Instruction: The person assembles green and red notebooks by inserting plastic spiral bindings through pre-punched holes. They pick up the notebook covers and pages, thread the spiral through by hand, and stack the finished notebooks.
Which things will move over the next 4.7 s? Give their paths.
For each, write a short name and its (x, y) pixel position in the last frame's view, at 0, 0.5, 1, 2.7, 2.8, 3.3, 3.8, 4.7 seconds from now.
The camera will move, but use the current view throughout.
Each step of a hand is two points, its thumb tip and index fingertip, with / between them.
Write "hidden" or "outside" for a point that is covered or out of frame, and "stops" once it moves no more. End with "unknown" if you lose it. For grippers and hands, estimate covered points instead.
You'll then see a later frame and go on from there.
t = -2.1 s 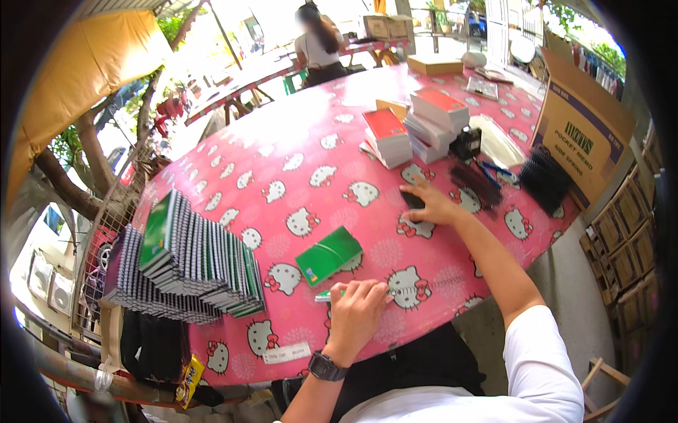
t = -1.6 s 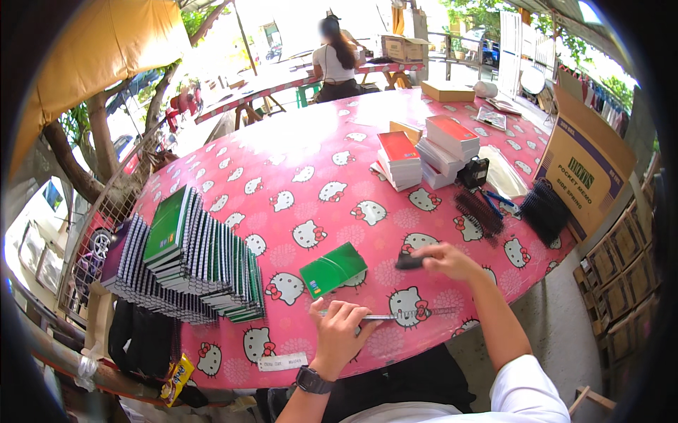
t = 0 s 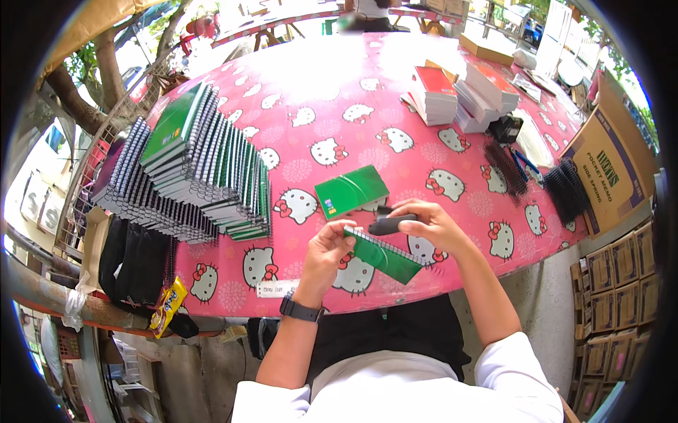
green pocket notebook: (383, 257) (386, 245) (382, 248) (195, 97) (172, 118) stops
green pocket notebook: (352, 190) (352, 190) (352, 190) (352, 190) (352, 190) (361, 184) (360, 181) (365, 246)
black rubber pad: (390, 222) (431, 216) (416, 203) (439, 185) (441, 186) (441, 184) (441, 183) (451, 182)
left hand: (355, 238)/(356, 225) (372, 238)/(372, 224) (381, 248)/(376, 236) (198, 100)/(180, 69) (230, 108)/(214, 76) (360, 208)/(355, 194) (358, 200)/(358, 185) (353, 248)/(329, 217)
right hand: (403, 230)/(391, 223) (402, 239)/(406, 205) (383, 250)/(393, 232) (442, 177)/(452, 160) (445, 177)/(453, 161) (446, 183)/(444, 177) (438, 189)/(436, 180) (389, 237)/(383, 229)

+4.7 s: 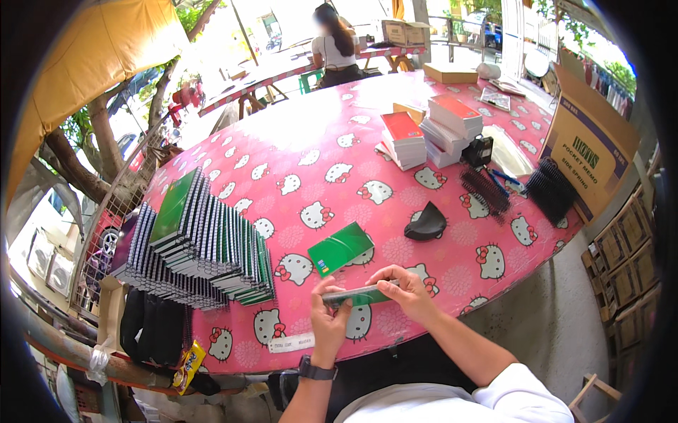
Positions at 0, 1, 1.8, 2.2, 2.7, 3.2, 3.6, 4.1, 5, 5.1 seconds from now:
green pocket notebook: (358, 296) (372, 292) (374, 293) (376, 296) (369, 297) (368, 300) (371, 303) (369, 301) (378, 299) (379, 297)
black rubber pad: (426, 223) (426, 223) (426, 223) (426, 223) (426, 223) (421, 225) (421, 287) (392, 289) (380, 262) (387, 251)
black spiral coil: hidden (479, 182) (422, 278) (422, 285) (416, 288) (431, 301) (423, 303) (419, 301) (381, 296) (381, 292)
left hand: (349, 300)/(324, 276) (375, 291)/(376, 287) (379, 292)/(379, 285) (379, 295)/(379, 288) (398, 300)/(393, 284) (402, 303)/(398, 291) (385, 306)/(370, 300) (388, 307)/(367, 275) (367, 302)/(350, 291) (368, 301)/(352, 291)
right hand: (377, 285)/(372, 278) (476, 189)/(479, 188) (414, 279)/(407, 273) (417, 284)/(408, 280) (410, 290)/(393, 265) (416, 243)/(424, 215) (430, 283)/(414, 274) (410, 291)/(401, 281) (384, 272)/(385, 249) (387, 268)/(390, 236)

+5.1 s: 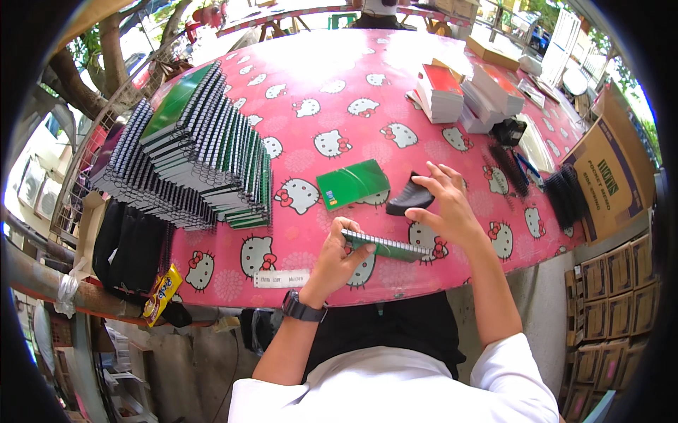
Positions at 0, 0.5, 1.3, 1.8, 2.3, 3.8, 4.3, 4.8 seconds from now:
green pocket notebook: (383, 246) (382, 241) (372, 243) (155, 70) (174, 99) stops
green pocket notebook: (353, 184) (353, 184) (353, 184) (353, 184) (353, 184) (362, 223) stops
black rubber pad: (410, 197) (428, 212) (428, 212) (428, 212) (447, 178) (445, 186) stops
black spiral coil: (387, 241) (385, 233) (371, 235) (128, 69) hidden hidden hidden hidden
black spiral coil: hidden hidden hidden hidden hidden hidden (428, 222) (436, 234)
left hand: (370, 248)/(356, 233) (381, 244)/(362, 228) (384, 243)/(363, 227) (131, 99)/(118, 100) (314, 158)/(309, 137) (375, 227)/(373, 217) (382, 230)/(376, 220) (398, 236)/(397, 224)
right hand: (400, 217)/(409, 183) (379, 246)/(378, 222) (377, 242)/(384, 227) (418, 197)/(426, 161) (431, 189)/(443, 169) (401, 201)/(397, 186) (421, 226)/(414, 216) (426, 204)/(423, 173)

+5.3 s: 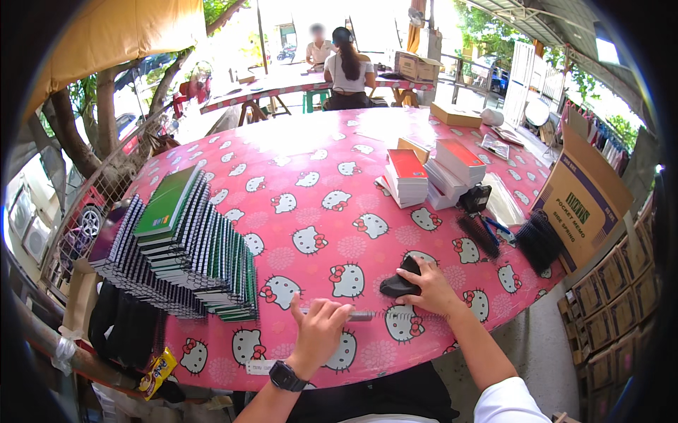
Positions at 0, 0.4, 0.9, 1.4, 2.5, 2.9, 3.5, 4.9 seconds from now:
green pocket notebook: (339, 315) (349, 301) (346, 293) (356, 297) (357, 301) (358, 300) (366, 302) (367, 297)
black rubber pad: (402, 280) (390, 291) (390, 281) (396, 282) (416, 288) (393, 286) (399, 279) (380, 265)
black spiral coil: (405, 315) (406, 312) (403, 316) (409, 316) (412, 326) (399, 319) (372, 295) (359, 277)
left hand: (348, 315)/(351, 308) (360, 306)/(356, 301) (351, 291)/(318, 246) (357, 299)/(339, 275) (360, 299)/(344, 276) (359, 299)/(345, 282) (363, 298)/(351, 282) (360, 291)/(348, 281)
right hand: (400, 301)/(400, 270) (394, 301)/(385, 291) (400, 287)/(384, 281) (404, 293)/(387, 286) (424, 304)/(410, 285) (403, 294)/(393, 289) (398, 287)/(386, 282) (368, 278)/(367, 262)

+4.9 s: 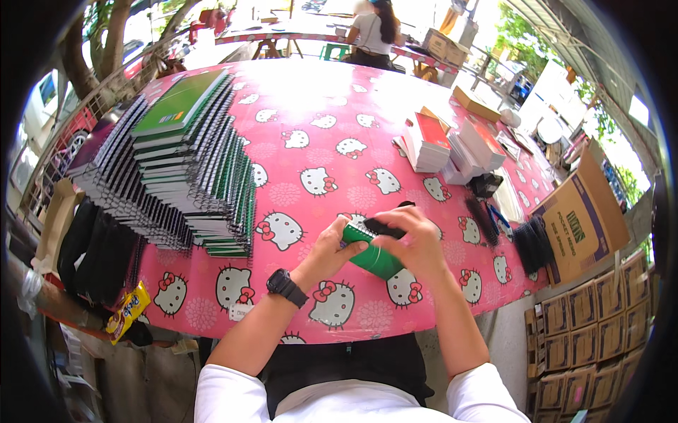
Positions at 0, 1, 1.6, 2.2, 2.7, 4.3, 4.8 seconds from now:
green pocket notebook: (373, 254) (365, 254) (331, 229) (186, 94) (171, 103) (221, 73) (221, 73)
black rubber pad: (388, 223) (475, 235) stops
black spiral coil: (369, 231) (371, 245) (341, 265) hidden hidden hidden hidden
left hand: (365, 246)/(353, 233) (370, 255)/(357, 245) (334, 231)/(305, 195) (157, 82)/(144, 88) (140, 115)/(145, 113) (390, 225)/(386, 219) (403, 136)/(391, 150)
right hand: (382, 232)/(384, 215) (361, 244)/(372, 236) (355, 193)/(355, 184) (220, 59)/(220, 67) (221, 61)/(218, 72) (484, 223)/(492, 216) (426, 176)/(434, 170)

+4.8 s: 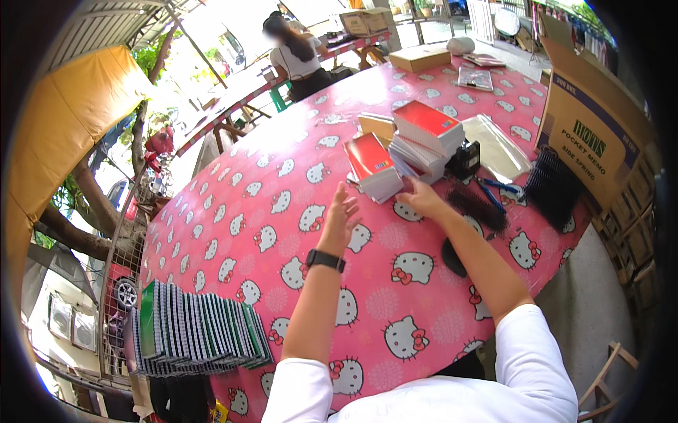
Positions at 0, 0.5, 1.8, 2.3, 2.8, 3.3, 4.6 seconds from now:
stack of red unbound notebooks: (371, 162) (363, 170) (330, 180) (348, 243) (361, 249) (382, 259) (373, 266)
stack of red unbound notebooks: (381, 188) (381, 188) (381, 188) (381, 188) (381, 188) (384, 174) (372, 179)
left hand: (340, 184)/(348, 193) (347, 176)/(351, 182) (322, 193)/(321, 189) (343, 263)/(301, 225) (359, 264)/(328, 237) (377, 261)/(348, 256) (366, 179)/(346, 150)
right hand: (395, 197)/(403, 178) (385, 195)/(392, 181) (385, 199)/(375, 185) (376, 266)/(369, 211) (378, 259)/(375, 227) (402, 183)/(415, 179) (387, 196)/(395, 173)

